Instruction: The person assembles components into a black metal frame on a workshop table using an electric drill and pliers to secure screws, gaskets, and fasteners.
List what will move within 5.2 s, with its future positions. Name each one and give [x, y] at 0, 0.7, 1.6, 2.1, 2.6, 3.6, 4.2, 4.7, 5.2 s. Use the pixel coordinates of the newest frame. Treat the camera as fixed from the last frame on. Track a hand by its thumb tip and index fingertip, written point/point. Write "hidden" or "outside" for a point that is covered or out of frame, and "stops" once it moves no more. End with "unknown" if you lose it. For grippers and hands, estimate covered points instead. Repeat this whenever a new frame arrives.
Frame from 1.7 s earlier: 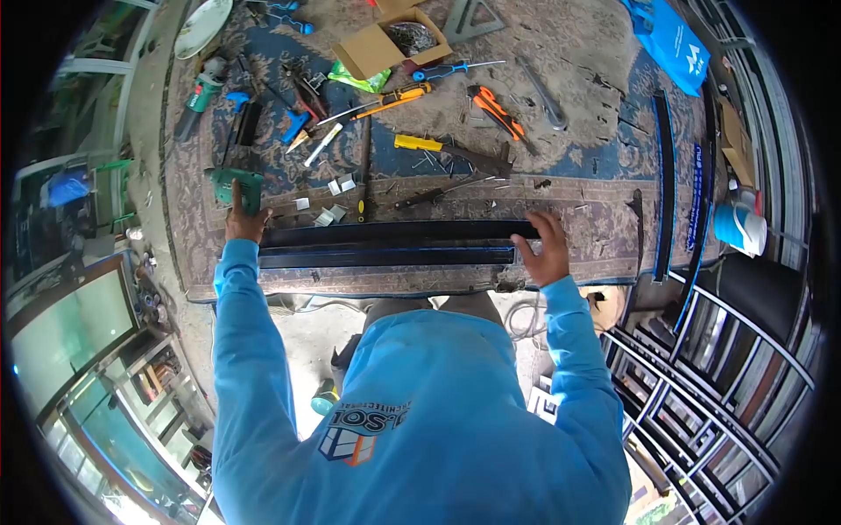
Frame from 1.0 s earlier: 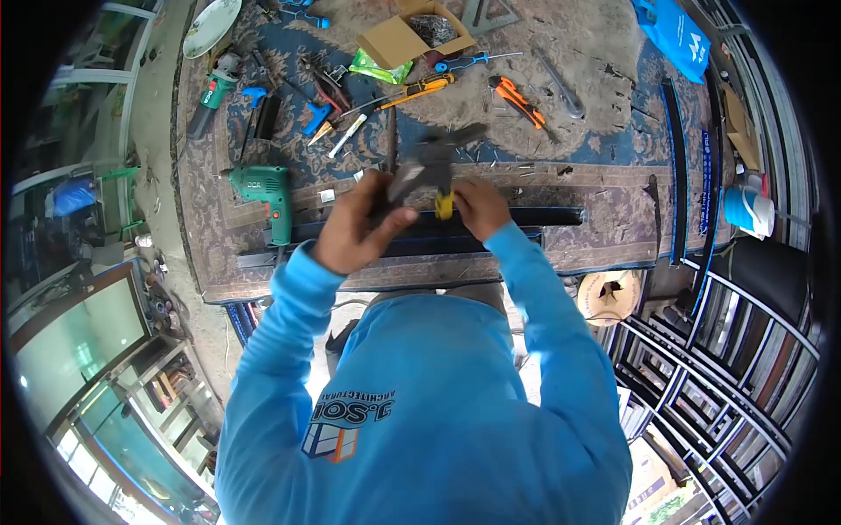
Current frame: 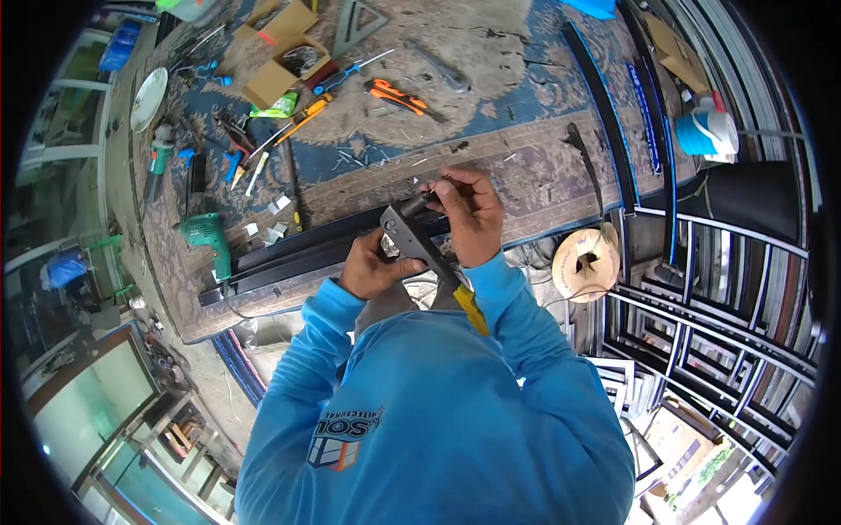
yellow-handled rivet pliers: [418, 243] [475, 203] [481, 230] [470, 231] [472, 230] [470, 229] [468, 230] [440, 232] [310, 192]
left hand: [422, 268]/[414, 243] [480, 210]/[459, 188] [484, 269]/[465, 255] [466, 274]/[449, 263] [476, 277]/[454, 260] [467, 274]/[444, 251] [459, 274]/[426, 232] [428, 282]/[416, 267] [341, 218]/[330, 192]
right hand: [444, 185]/[445, 172] [489, 205]/[498, 188] [500, 179]/[478, 198] [492, 179]/[474, 198] [488, 183]/[471, 201] [489, 182]/[473, 198] [492, 181]/[473, 198] [475, 181]/[443, 194] [349, 247]/[353, 218]

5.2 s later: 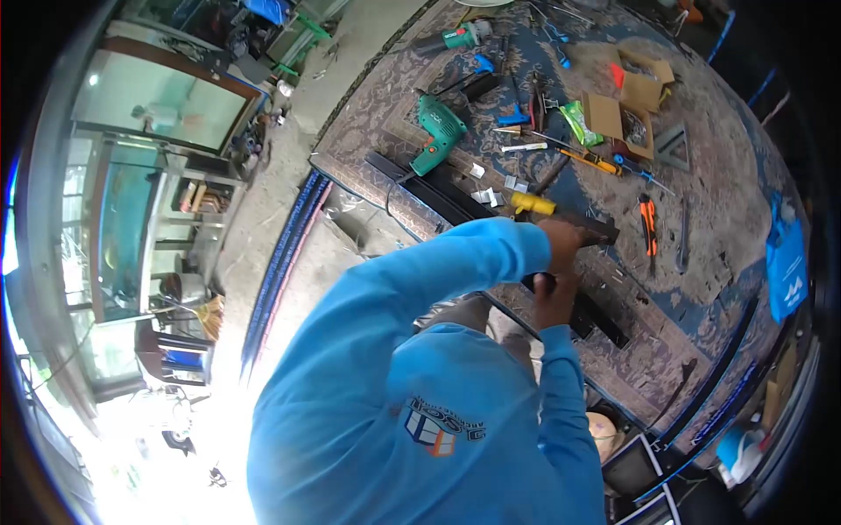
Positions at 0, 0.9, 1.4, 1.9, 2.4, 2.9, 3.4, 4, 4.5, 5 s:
green electric drill: [440, 129] [415, 118] [405, 127] stops
long black metal profile: [484, 214] [484, 214] [534, 288] [599, 160] [572, 201] [499, 263] [495, 272] [495, 272] [495, 272] [467, 237]
long black metal profile with blue edge: [449, 213] [519, 294] [502, 275] [584, 167] [559, 214] [489, 273] [481, 282] stops
small silver angle bracket: hidden hidden hidden hidden hidden [465, 196] [533, 220] [607, 252] [609, 317] [606, 371]
left hand: [567, 261]/[576, 237] [392, 144]/[403, 106] [424, 195]/[426, 187] [441, 224]/[436, 208] [480, 224]/[500, 183] [468, 209]/[467, 193] [511, 222]/[525, 205] [572, 267]/[588, 247] [611, 272]/[614, 270] [615, 341]/[621, 347]
right hand: [540, 278]/[558, 263] [574, 317]/[577, 313] [513, 264]/[518, 259] [599, 193]/[611, 195] [647, 318]/[646, 317] [548, 292]/[540, 294] [539, 231]/[536, 232] [598, 317]/[602, 319] [610, 318]/[620, 315] [608, 374]/[612, 377]

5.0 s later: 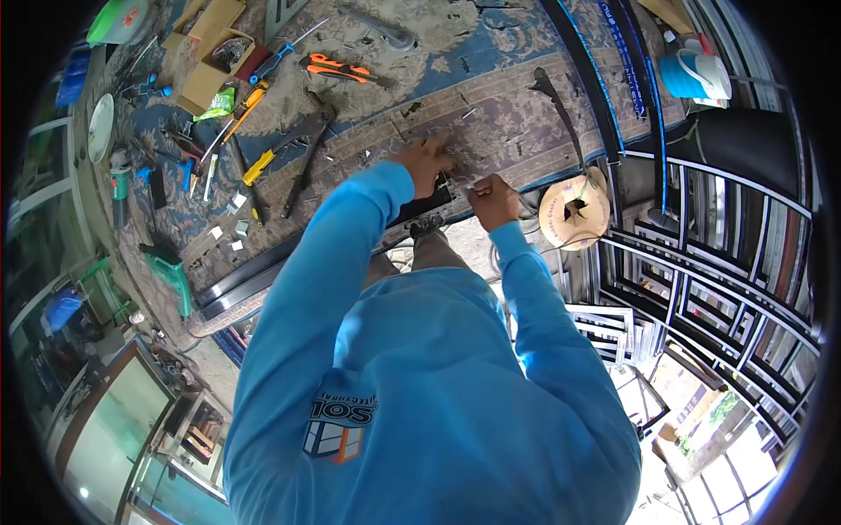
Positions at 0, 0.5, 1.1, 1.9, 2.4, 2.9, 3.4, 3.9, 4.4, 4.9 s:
green electric drill: [170, 273] [170, 273] [170, 273] [170, 273] [166, 269] [140, 291] [322, 251] [403, 216] [411, 195] [413, 191]
long black metal profile: [282, 253] [314, 203] stops
long black metal profile with blue edge: [276, 274] [321, 249] [314, 241] [314, 241] [319, 246] [323, 242] [377, 206] [402, 189] [421, 187] [431, 185]
small silver angle bracket: [469, 190] [443, 188] [449, 177] [446, 178] [456, 174] [446, 176] [443, 179] [438, 181] [445, 180] [447, 182]
left hand: [431, 169]/[445, 164] [405, 223]/[408, 194] [403, 211]/[407, 181] [404, 211]/[406, 180] [185, 275]/[154, 289] [143, 301]/[145, 299] [284, 269]/[329, 260] [429, 246]/[412, 190] [431, 224]/[415, 173] [427, 218]/[410, 174]
right hand: [473, 191]/[480, 186] [443, 190]/[455, 186] [449, 187]/[454, 176] [437, 189]/[450, 174] [440, 181]/[458, 167] [431, 185]/[450, 170] [429, 184]/[452, 170] [434, 185]/[453, 168] stops

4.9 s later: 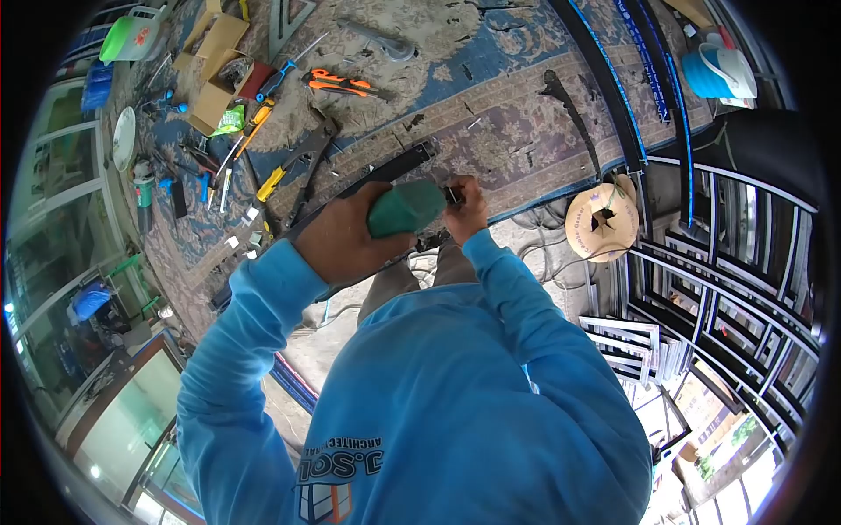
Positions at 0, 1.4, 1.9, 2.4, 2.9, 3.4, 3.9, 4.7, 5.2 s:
green electric drill: [405, 210] [487, 195] [482, 186] [482, 202] [430, 179] [422, 199] [207, 291] [198, 254] [198, 254]
yellow-handled rivet pliers: [305, 151] [305, 151] [305, 151] [305, 151] [305, 151] [305, 151] [305, 151] [306, 152] [250, 232]
long black metal profile with blue edge: [449, 196] hidden hidden hidden [369, 236] stops
small silver angle bracket: [453, 196] [480, 188] [478, 188] [477, 188] [474, 188] [476, 188] [478, 159] hidden hidden
left hand: [406, 243]/[394, 196] [479, 222]/[467, 173] [484, 211]/[460, 171] [489, 229]/[464, 181] [448, 192]/[425, 172] [426, 216]/[421, 189] [191, 335]/[195, 284] [305, 178]/[296, 164] [247, 253]/[235, 230]
right hand: [440, 204]/[453, 184] [485, 194]/[484, 183] [486, 192]/[482, 184] [481, 195]/[481, 185] [481, 195]/[481, 186] [484, 190]/[483, 183] [481, 163]/[486, 150] [324, 170]/[329, 163] [283, 160]/[293, 168]

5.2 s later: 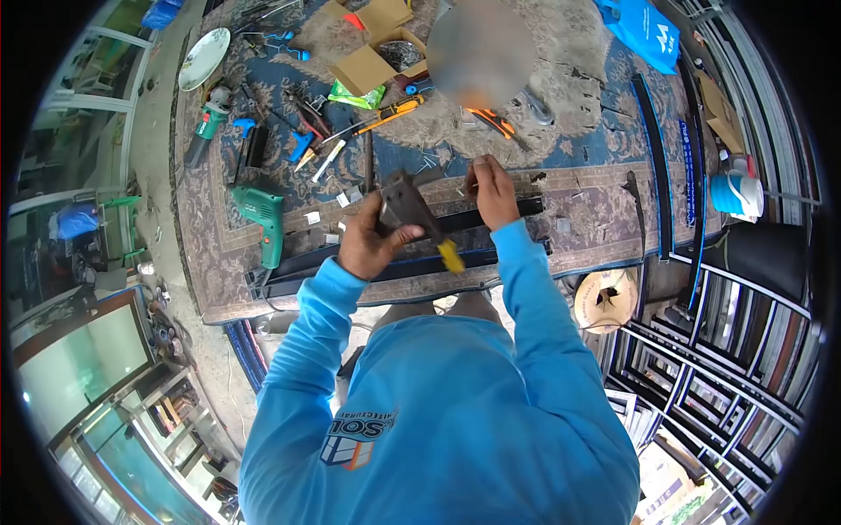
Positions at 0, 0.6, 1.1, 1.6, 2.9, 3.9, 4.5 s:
yellow-handled rivet pliers: [415, 213] [495, 259] [495, 260] [489, 261] [534, 255] [541, 257] [533, 276]
long black metal profile with blue edge: [401, 269] [401, 269] [401, 269] [401, 269] [401, 269] [380, 257] [391, 259]
left hand: [420, 232]/[404, 204] [497, 287]/[488, 254] [511, 276]/[496, 252] [504, 273]/[479, 244] [535, 269]/[528, 252] [544, 271]/[536, 254] [546, 318]/[522, 298]
right hand: [469, 163]/[468, 173] [551, 215]/[535, 219] [572, 221]/[579, 223] [552, 250]/[560, 250] [542, 247]/[551, 239] [552, 245]/[552, 239] [545, 236]/[551, 237]

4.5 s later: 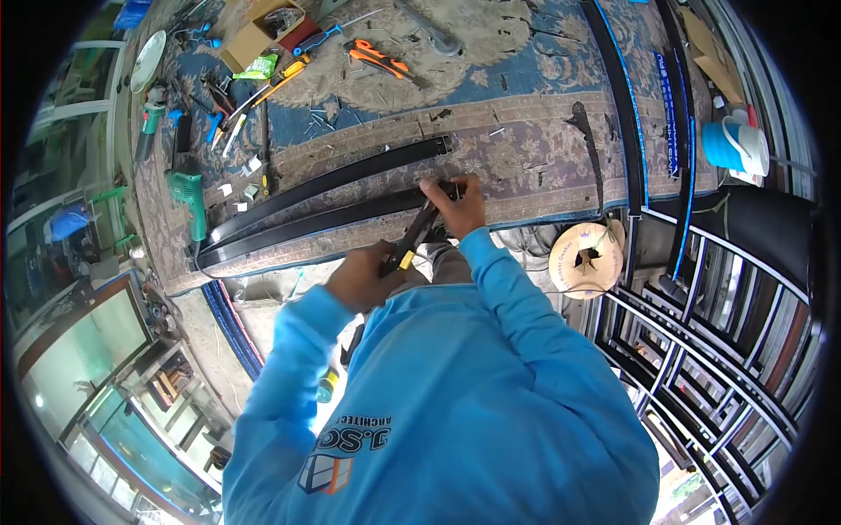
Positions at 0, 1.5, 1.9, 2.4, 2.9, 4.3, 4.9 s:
green electric drill: [188, 194] [188, 194] [188, 194] [188, 194] [188, 194] [325, 218] [409, 224]
yellow-handled rivet pliers: [417, 230] [423, 226] [418, 227] [380, 248] [298, 167] [351, 101] [351, 101]
long black metal profile with blue edge: [328, 220] [332, 218] [332, 218] [327, 220] [325, 220] [393, 203] [424, 192]
left hand: [414, 282]/[398, 257] [420, 269]/[406, 260] [417, 277]/[400, 250] [366, 300]/[356, 286] [274, 218]/[270, 202] [303, 264]/[308, 205] [393, 263]/[399, 198]
right hand: [429, 181]/[455, 183] [428, 184]/[458, 185] [430, 182]/[457, 184] [448, 187]/[457, 183] [447, 189]/[454, 182] [429, 205]/[461, 200] [437, 201]/[463, 199]

